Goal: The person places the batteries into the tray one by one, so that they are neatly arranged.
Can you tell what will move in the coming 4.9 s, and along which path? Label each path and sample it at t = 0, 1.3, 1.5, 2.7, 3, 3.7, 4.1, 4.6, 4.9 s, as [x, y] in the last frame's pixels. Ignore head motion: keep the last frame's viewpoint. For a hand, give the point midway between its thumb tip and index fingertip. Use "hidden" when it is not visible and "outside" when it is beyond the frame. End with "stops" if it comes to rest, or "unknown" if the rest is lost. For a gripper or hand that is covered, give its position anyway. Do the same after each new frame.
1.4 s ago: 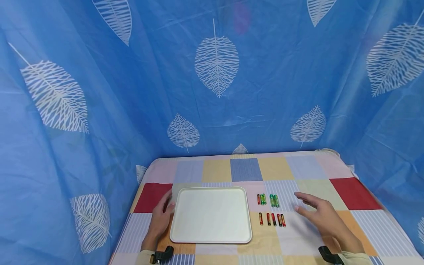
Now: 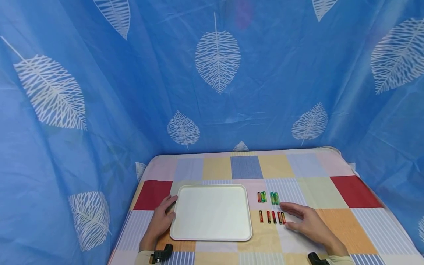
red and black battery: [284, 217] [285, 208] [281, 204] [216, 198] [203, 197] [185, 202] [180, 203] [177, 207] [177, 207]
left hand: [176, 205] [176, 206] [176, 207] [174, 218] stops
right hand: [283, 215] [286, 206] [282, 202] [216, 199] [202, 197] [183, 200] [178, 203] [175, 207] [175, 207]

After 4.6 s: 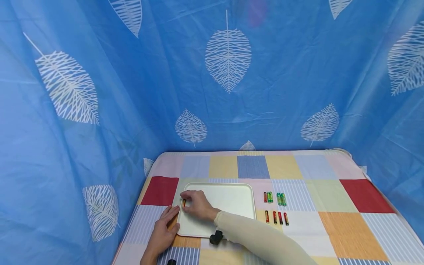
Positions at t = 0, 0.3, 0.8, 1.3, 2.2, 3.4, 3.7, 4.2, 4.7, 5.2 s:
right hand: [182, 203] [182, 204] [181, 203] [186, 197] [205, 196] [257, 202] [268, 206] [281, 210] [287, 217] [286, 217]

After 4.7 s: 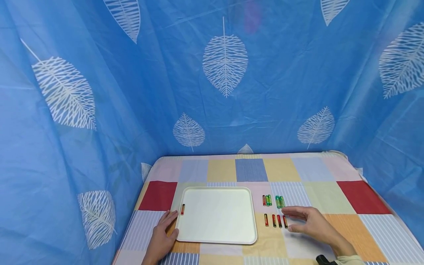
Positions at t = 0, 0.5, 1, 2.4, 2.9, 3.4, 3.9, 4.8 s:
red and black battery: [286, 222] [286, 222] [285, 221] [286, 220] [280, 212] [268, 206] [254, 203] [226, 202]
right hand: [286, 219] [285, 220] [284, 221] [285, 219] [281, 212] [268, 205] [254, 203] [226, 201]

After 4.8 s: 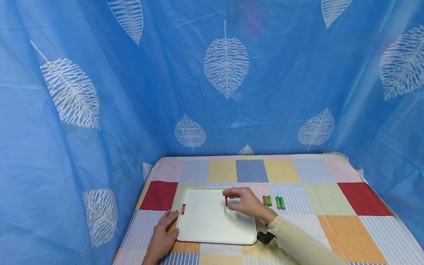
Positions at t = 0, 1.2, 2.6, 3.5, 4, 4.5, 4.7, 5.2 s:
red and black battery: [227, 201] [194, 207] [184, 209] stops
right hand: [226, 201] [193, 207] [182, 210] [183, 210] [187, 208] [194, 208] [197, 209] [209, 208]

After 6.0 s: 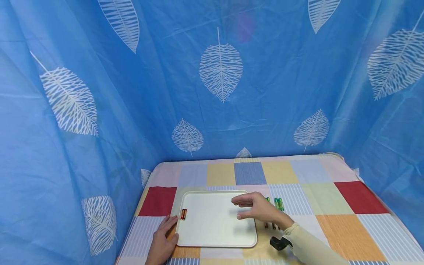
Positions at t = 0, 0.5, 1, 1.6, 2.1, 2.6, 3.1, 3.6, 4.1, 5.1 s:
red and black battery: [279, 227] [279, 227] [279, 227] [279, 227] [279, 227] [279, 227] [277, 221] [278, 220] [279, 218] [263, 211]
right hand: [236, 209] [253, 208] [270, 210] [279, 218] [279, 220] [279, 222] [277, 223] [277, 222] [279, 221] [265, 212]

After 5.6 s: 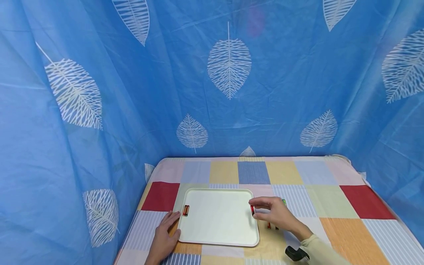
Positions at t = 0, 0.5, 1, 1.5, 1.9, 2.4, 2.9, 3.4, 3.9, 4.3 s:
red and black battery: [252, 210] [240, 207] [224, 209] [212, 209] [203, 209] [194, 210] [190, 211] stops
right hand: [253, 210] [240, 208] [223, 209] [211, 210] [202, 210] [192, 212] [188, 212] stops

